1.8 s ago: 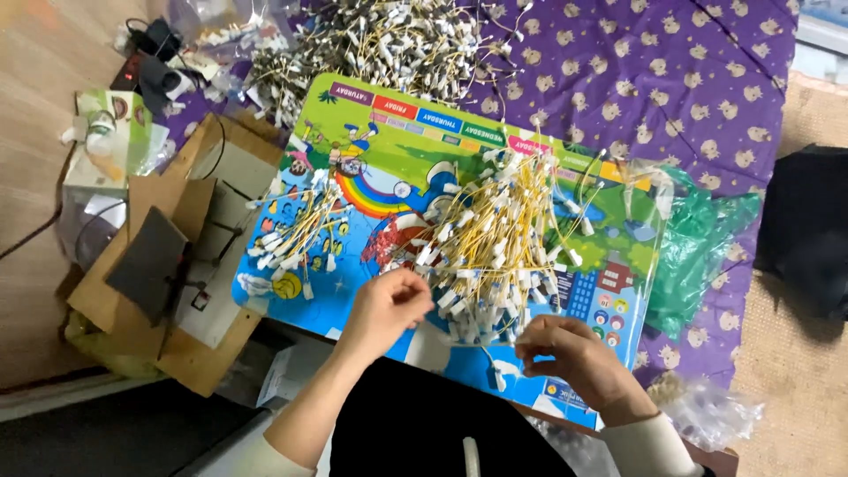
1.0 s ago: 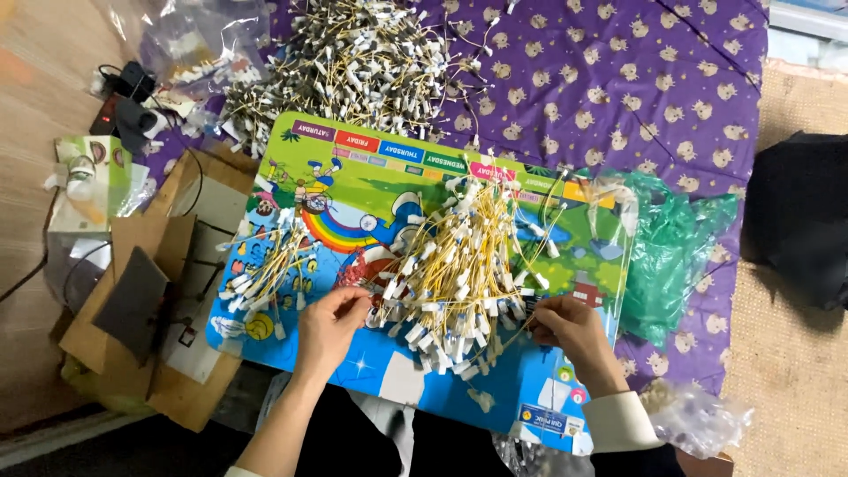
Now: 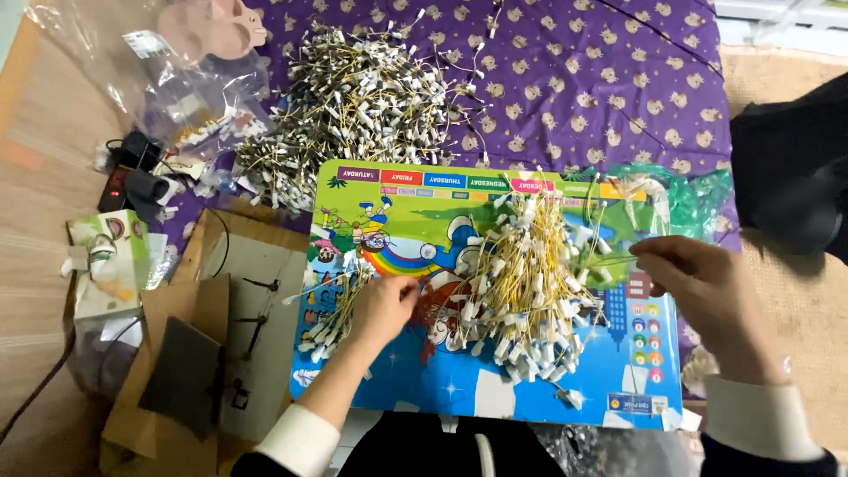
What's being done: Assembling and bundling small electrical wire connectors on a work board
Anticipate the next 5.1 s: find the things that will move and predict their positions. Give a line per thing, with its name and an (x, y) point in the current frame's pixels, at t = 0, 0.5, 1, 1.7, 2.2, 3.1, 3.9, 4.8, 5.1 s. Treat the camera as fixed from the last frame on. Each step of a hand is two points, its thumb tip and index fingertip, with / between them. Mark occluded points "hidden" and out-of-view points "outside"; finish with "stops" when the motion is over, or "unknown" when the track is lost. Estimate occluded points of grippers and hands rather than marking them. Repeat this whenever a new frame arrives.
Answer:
yellow wire with white connectors: (607, 261) (519, 319) (502, 309) (479, 310) (482, 311) (493, 327) (479, 316) hidden hidden
left hand: (417, 291)/(421, 287) (428, 284)/(426, 292) (435, 285)/(429, 289) (478, 302)/(484, 301) (481, 303)/(489, 299) (491, 323)/(500, 324) (478, 338)/(482, 309) (407, 292)/(408, 287) (402, 282)/(402, 283)
right hand: (643, 260)/(632, 254) (563, 308)/(552, 306) (525, 294)/(514, 292) (483, 301)/(475, 309) (487, 301)/(477, 304) (497, 320)/(492, 331) (480, 325)/(479, 333) (533, 280)/(532, 280) (523, 300)/(527, 299)

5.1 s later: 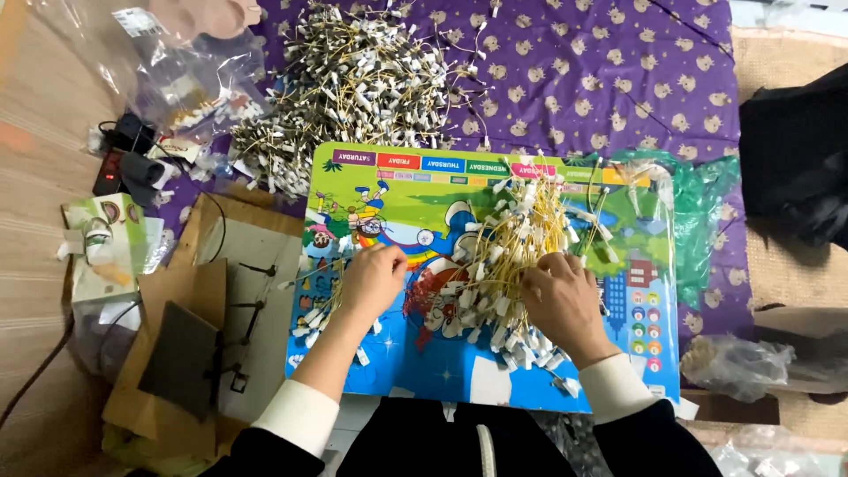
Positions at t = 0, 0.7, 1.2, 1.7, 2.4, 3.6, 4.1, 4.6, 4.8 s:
yellow wire with white connectors: (522, 278) (477, 281) (482, 280) (479, 291) (478, 302) (470, 298) (462, 314) (352, 304) hidden
left hand: (403, 266)/(403, 267) (437, 268)/(428, 275) (481, 276)/(487, 272) (476, 293)/(484, 289) (464, 311)/(476, 306) (460, 301)/(476, 300) (458, 328)/(461, 311) (352, 287)/(349, 282) (391, 278)/(391, 272)
right hand: (525, 287)/(529, 286) (489, 280)/(486, 279) (487, 275)/(479, 279) (484, 292)/(473, 303) (482, 299)/(475, 310) (470, 299)/(464, 312) (466, 319)/(460, 334) (560, 272)/(561, 265) (561, 273)/(561, 267)

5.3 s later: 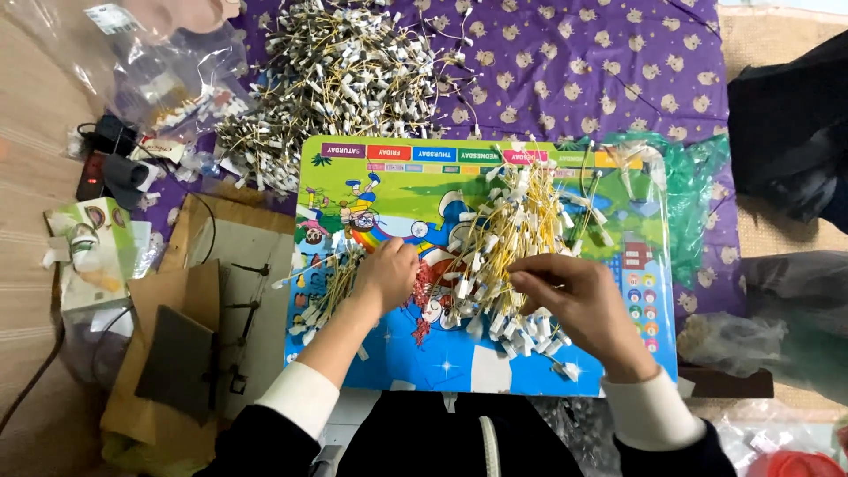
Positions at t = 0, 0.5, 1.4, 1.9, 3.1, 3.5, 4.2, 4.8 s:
yellow wire with white connectors: (496, 285) (460, 282) (469, 301) (481, 304) (377, 336) (341, 305) hidden hidden
left hand: (416, 267)/(408, 267) (464, 277)/(468, 276) (465, 295)/(472, 295) (471, 301)/(482, 300) (415, 301)/(423, 299) (343, 266)/(342, 256) (403, 257)/(403, 253) (413, 248)/(412, 256)
right hand: (514, 281)/(509, 269) (474, 276)/(466, 279) (479, 292)/(473, 303) (488, 297)/(485, 312) (475, 295)/(468, 305) (515, 208)/(521, 200) (507, 202)/(514, 199) (549, 245)/(549, 240)

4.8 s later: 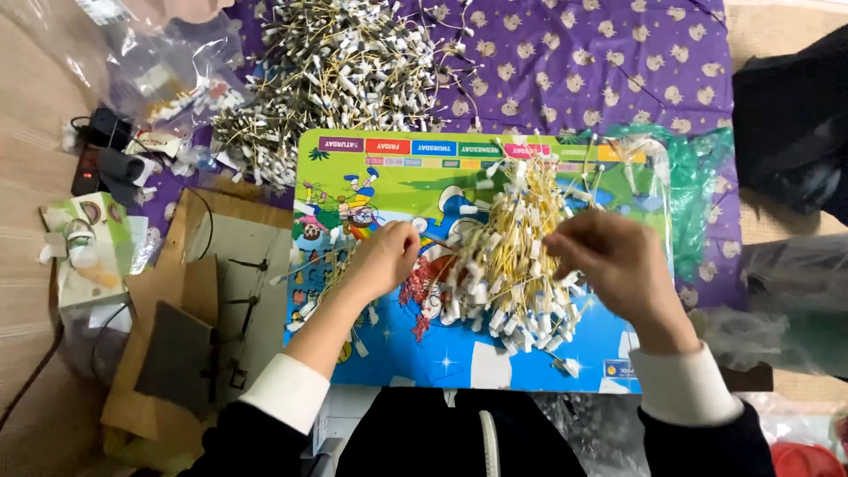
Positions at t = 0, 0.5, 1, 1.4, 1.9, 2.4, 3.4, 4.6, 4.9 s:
yellow wire with white connectors: hidden (516, 220) (582, 203) (475, 252) (477, 250) (476, 267) (443, 294) (474, 309) (475, 315)
left hand: (414, 244)/(413, 252) (399, 246)/(408, 239) (413, 251)/(421, 247) (470, 273)/(477, 244) (473, 261)/(479, 242) (471, 273)/(469, 274) (474, 297)/(474, 291) (458, 311)/(469, 307) (464, 321)/(473, 316)
right hand: (555, 243)/(554, 238) (516, 223)/(515, 219) (606, 202)/(606, 205) (475, 264)/(467, 273) (487, 240)/(478, 263) (490, 261)/(490, 240) (478, 309)/(474, 302) (478, 308)/(477, 318) (481, 312)/(480, 323)

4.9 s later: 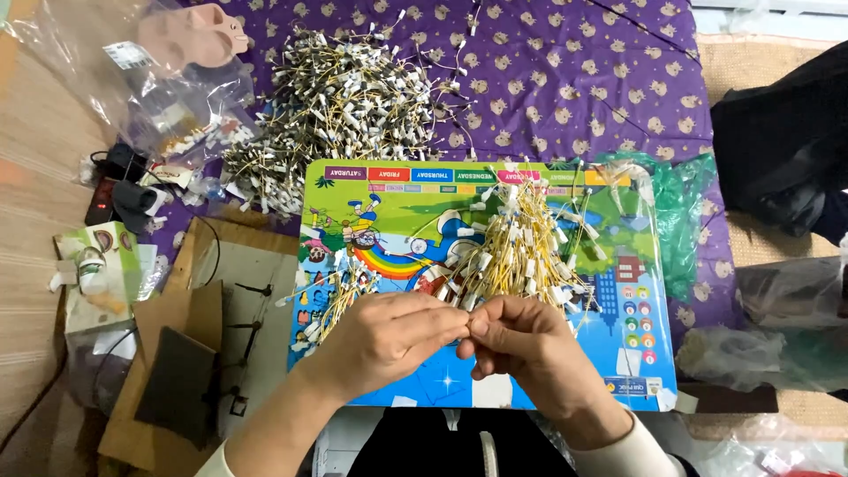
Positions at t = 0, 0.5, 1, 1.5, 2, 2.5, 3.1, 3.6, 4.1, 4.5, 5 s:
yellow wire with white connectors: (432, 223) (432, 223) (432, 223) (411, 223) (441, 181) (471, 223) (457, 275) (457, 284) (451, 297) (374, 321) hidden
yellow wire with white connectors: (468, 325) (451, 322) (344, 318) hidden hidden hidden hidden hidden hidden hidden hidden
left hand: (457, 328)/(465, 323) (445, 333)/(449, 317) (343, 297)/(337, 287) (396, 287)/(397, 283) (414, 287)/(409, 287) (408, 254)/(411, 249) (456, 274)/(467, 271) (460, 281)/(469, 276) (452, 304)/(460, 295) (412, 293)/(414, 295) (386, 292)/(385, 290)
right hand: (474, 322)/(474, 334) (455, 327)/(459, 340) (516, 217)/(515, 210) (415, 238)/(412, 242) (470, 191)/(463, 183) (502, 219)/(498, 211) (473, 281)/(470, 291) (472, 283)/(466, 291) (457, 292)/(453, 298) (494, 268)/(486, 269) (556, 200)/(561, 198)

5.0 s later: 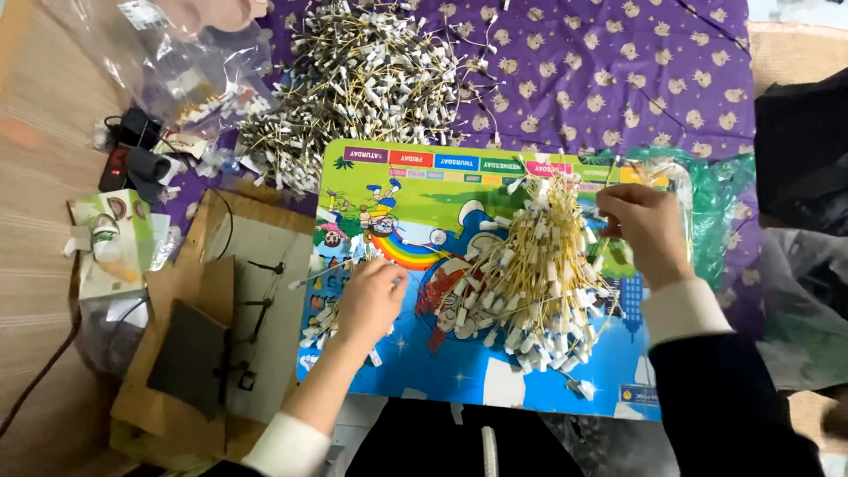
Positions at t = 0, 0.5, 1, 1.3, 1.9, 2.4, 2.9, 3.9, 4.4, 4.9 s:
yellow wire with white connectors: (596, 219) (585, 283) (504, 299) (525, 289) (493, 302) (497, 312) (509, 320) (508, 320) (506, 317) (387, 322)
left hand: (405, 280)/(404, 278) (423, 269)/(412, 293) (505, 277)/(507, 286) (521, 293)/(528, 285) (517, 314)/(517, 309) (514, 317)/(516, 318) (512, 318)/(516, 316) (505, 324)/(512, 322) (502, 318)/(502, 313) (402, 286)/(407, 282)
right hand: (595, 198)/(600, 195) (604, 281)/(595, 277) (504, 289)/(493, 304) (531, 284)/(520, 304) (522, 303)/(511, 320) (527, 312)/(518, 329) (520, 313)/(515, 326) (515, 317)/(511, 328) (517, 317)/(509, 329) (550, 276)/(542, 274)

